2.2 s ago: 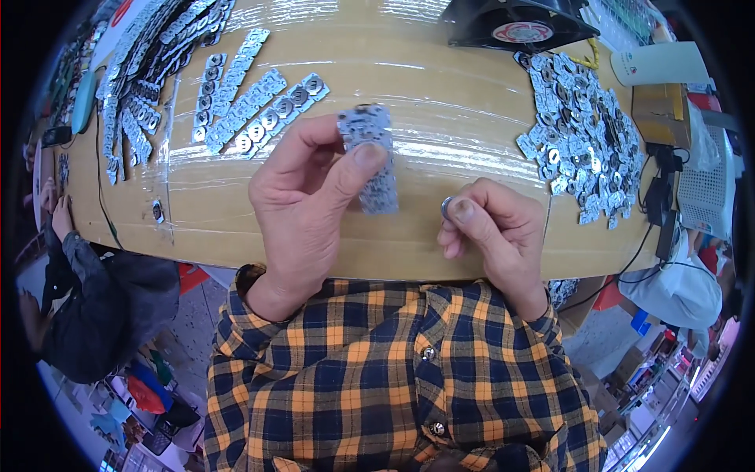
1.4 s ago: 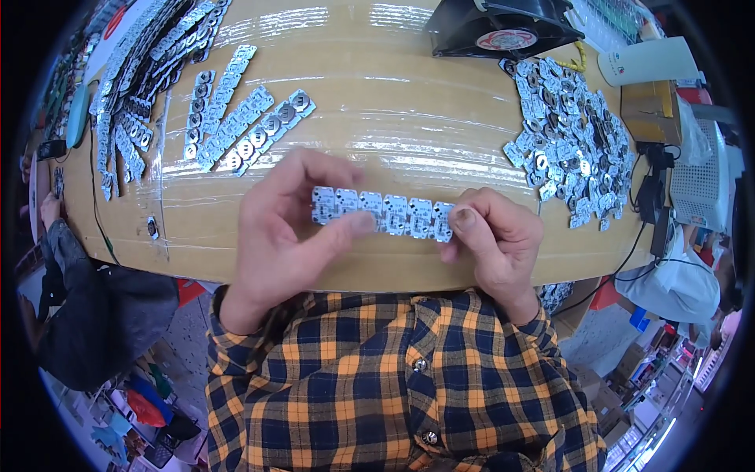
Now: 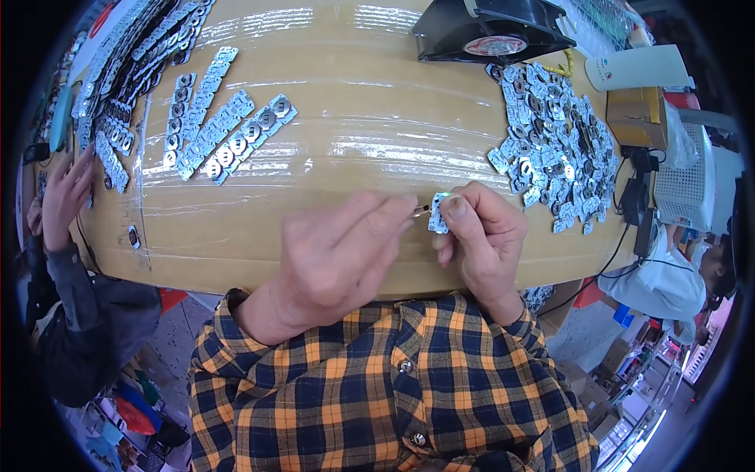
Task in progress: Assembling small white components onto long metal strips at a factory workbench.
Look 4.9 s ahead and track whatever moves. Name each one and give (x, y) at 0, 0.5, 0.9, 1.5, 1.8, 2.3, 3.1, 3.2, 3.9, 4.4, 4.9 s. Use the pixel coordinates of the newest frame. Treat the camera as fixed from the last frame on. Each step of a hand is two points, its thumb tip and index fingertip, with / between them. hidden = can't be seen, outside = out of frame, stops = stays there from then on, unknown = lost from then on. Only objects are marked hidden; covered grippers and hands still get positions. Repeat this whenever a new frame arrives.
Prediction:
strip of small white circuit boards: (418, 211) (428, 211) (416, 203) (387, 240) (391, 244) (422, 225) (383, 218) (388, 218) (386, 220) (413, 209) (415, 228)
small white circuit board: (440, 212) (448, 215) (453, 187) (457, 166) stops
small white circuit board: hidden hidden hidden hidden hidden (438, 224) (462, 167) (460, 166) (438, 162) stops
small white circuit board: hidden hidden hidden hidden hidden hidden hidden hidden (442, 223) (414, 251) (441, 224)
left hand: (389, 227)/(405, 199) (399, 223)/(414, 201) (395, 215)/(411, 197) (406, 246)/(412, 232) (409, 246)/(411, 229) (402, 231)/(420, 215) (403, 222)/(413, 201) (405, 226)/(417, 205) (409, 232)/(405, 217) (396, 218)/(405, 202) (400, 229)/(415, 217)
right hand: (454, 199)/(442, 223) (462, 196)/(450, 218) (472, 183)/(468, 190) (442, 234)/(439, 237) (444, 230)/(436, 250) (450, 217)/(442, 237) (482, 185)/(481, 193) (478, 200)/(475, 209) (454, 210)/(443, 240) (427, 236)/(422, 251) (453, 211)/(442, 233)

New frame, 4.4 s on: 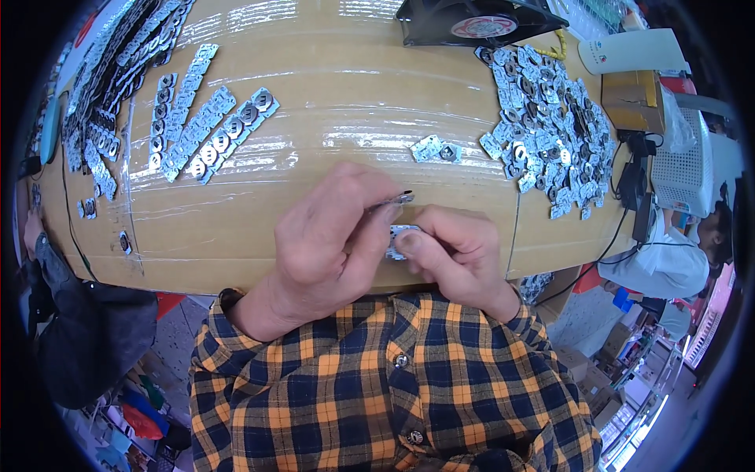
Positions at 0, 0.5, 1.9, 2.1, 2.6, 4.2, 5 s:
strip of small white circuit boards: (399, 198) (402, 218) (390, 213) (396, 220) (398, 217) (408, 221) (408, 211)
small white circuit board: (402, 242) (429, 213) (468, 169) stops
small white circuit board: hidden hidden (436, 217) (431, 218) (435, 214) (440, 161) (440, 161)
small white circuit board: hidden hidden hidden hidden hidden (432, 217) (450, 186)
left hand: (383, 209)/(390, 191) (387, 220)/(402, 207) (393, 226)/(400, 201) (390, 224)/(399, 203) (394, 223)/(402, 205) (395, 227)/(405, 204) (398, 221)/(408, 196)
right hand: (416, 225)/(412, 241) (442, 199)/(432, 222) (448, 204)/(434, 233) (443, 206)/(428, 228) (444, 201)/(432, 226) (448, 201)/(437, 234) (460, 178)/(460, 193)

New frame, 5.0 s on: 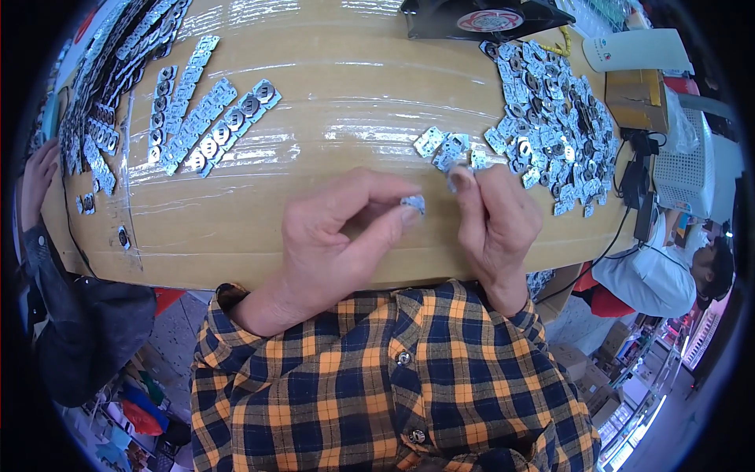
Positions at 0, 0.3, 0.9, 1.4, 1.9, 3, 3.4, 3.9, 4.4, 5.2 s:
strip of small white circuit boards: (413, 205) (410, 196) (427, 226) (425, 218) (430, 219) hidden hidden hidden hidden hidden
white circuit board strip with round metal contacts: (232, 127) (232, 127) (232, 127) (232, 127) (232, 127) (232, 127) (282, 124) (273, 177) (337, 235) (302, 177)
silver coin cell battery: hidden hidden hidden hidden hidden hidden hidden hidden (429, 189) (397, 224)
small white circuit board: (455, 181) (434, 211) (441, 196) (422, 207) (422, 207) (422, 207) (422, 207) hidden hidden hidden
left hand: (402, 215)/(413, 190) (398, 205)/(408, 180) (410, 224)/(423, 209) (414, 222)/(424, 203) (408, 222)/(411, 201) (261, 150)/(246, 104) (275, 149)/(267, 135) (286, 178)/(285, 158) (338, 211)/(354, 195) (285, 157)/(301, 136)
right hand: (466, 173)/(465, 188) (448, 202)/(445, 211) (465, 171)/(457, 186) (443, 210)/(434, 229) (449, 201)/(427, 229) (522, 163)/(520, 174) (560, 159)/(551, 171) (463, 143)/(438, 158) (441, 184)/(425, 201) (388, 235)/(389, 239)

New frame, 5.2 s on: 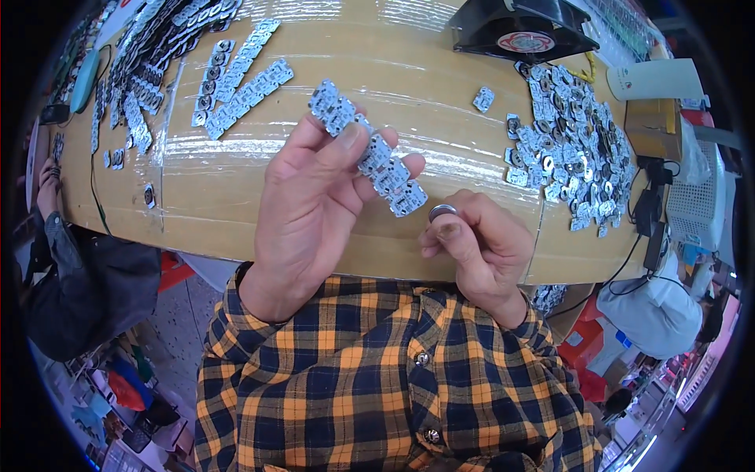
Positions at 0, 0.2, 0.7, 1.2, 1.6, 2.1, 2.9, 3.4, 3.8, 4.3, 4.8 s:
white circuit board strip with round metal contacts: (368, 149) (379, 161) (414, 221) (416, 192) (442, 192) (442, 195) (404, 218) (404, 227) (399, 202) (433, 192) (400, 188)
silver coin cell battery: (442, 214) (434, 220) hidden hidden hidden hidden (470, 205) hidden hidden hidden (490, 165)
small white circuit board: hidden hidden hidden hidden hidden hidden hidden hidden (464, 189) (455, 190) (476, 172)
left hand: (351, 130)/(366, 114) (363, 142)/(374, 123) (407, 219)/(413, 195) (433, 194)/(440, 186) (413, 187)/(443, 161) (418, 186)/(440, 166) (427, 211)/(432, 199) (424, 226)/(427, 212) (420, 194)/(434, 168) (416, 179)/(436, 165) (421, 186)/(434, 166)
right hand: (435, 222)/(432, 229) (424, 221)/(431, 226) (461, 224)/(459, 234) (491, 173)/(479, 209) (479, 184)/(470, 204) (478, 177)/(465, 197) (469, 203)/(465, 219) (447, 222)/(455, 231) (475, 177)/(460, 211) (464, 185)/(455, 208) (493, 169)/(489, 186)

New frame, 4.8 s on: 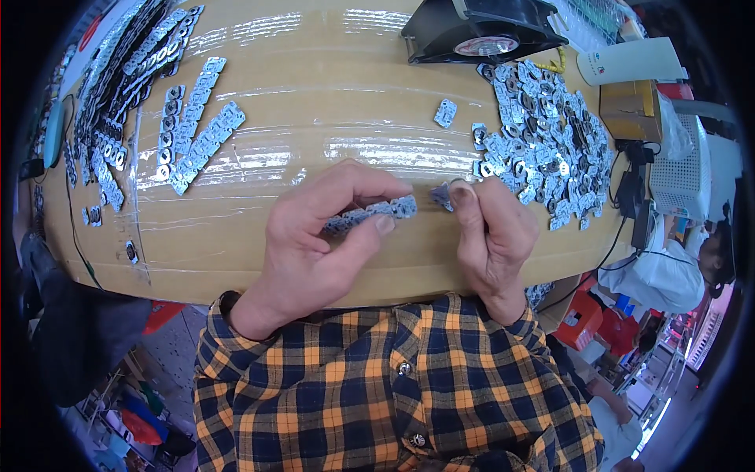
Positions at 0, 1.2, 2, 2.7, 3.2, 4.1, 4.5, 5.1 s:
white circuit board strip with round metal contacts: (370, 214) (407, 219) (396, 227) (391, 223) (407, 224) (394, 218) (402, 230) (409, 237)
silver coin cell battery: (457, 185) hidden hidden hidden hidden (458, 173) (437, 224) hidden
small white circuit board: hidden (425, 225) (417, 199) stops
small white circuit board: hidden hidden hidden (439, 223) (429, 225) (441, 185) (394, 174) (394, 174)
left hand: (387, 221)/(397, 199) (391, 225)/(400, 210) (398, 237)/(414, 216) (399, 235)/(405, 213) (392, 229)/(404, 213) (395, 224)/(398, 202) (395, 231)/(404, 208) (400, 239)/(408, 220)
right hand: (459, 191)/(458, 204) (437, 212)/(430, 239) (452, 217)/(454, 229) (452, 201)/(439, 239) (445, 213)/(431, 235) (456, 185)/(459, 187) (440, 227)/(435, 239) (434, 236)/(425, 247)

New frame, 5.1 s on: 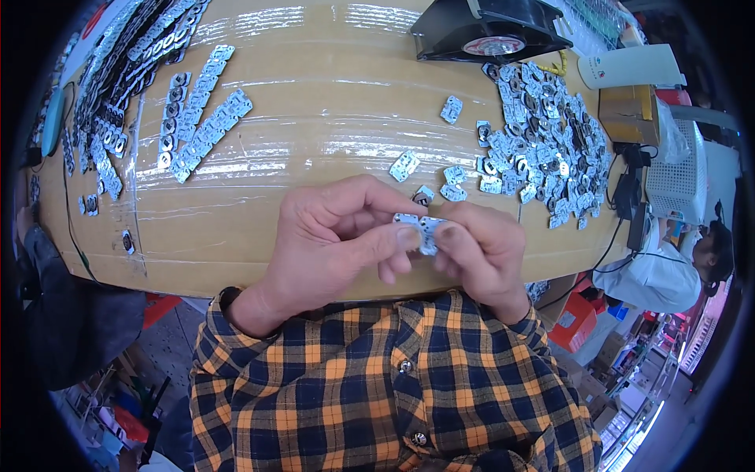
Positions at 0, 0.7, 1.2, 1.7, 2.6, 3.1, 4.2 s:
white circuit board strip with round metal contacts: (418, 230) (412, 219) (411, 205) (431, 242) hidden hidden hidden
long strip of white circuit boards: (210, 135) (210, 135) (210, 135) (210, 135) (226, 128) (234, 125) (360, 225)
small white circuit board: hidden (434, 220) (434, 188) (431, 185) (431, 185) hidden hidden
left hand: (409, 231)/(417, 213) (397, 223)/(415, 202) (405, 222)/(411, 193) (413, 240)/(422, 219) (293, 150)/(269, 107) (232, 143)/(227, 107) (327, 206)/(318, 191)
right hand: (443, 230)/(432, 241) (449, 211)/(434, 235) (461, 188)/(462, 211) (442, 227)/(429, 256) (547, 165)/(543, 186) (413, 218)/(410, 248) (444, 239)/(427, 245)

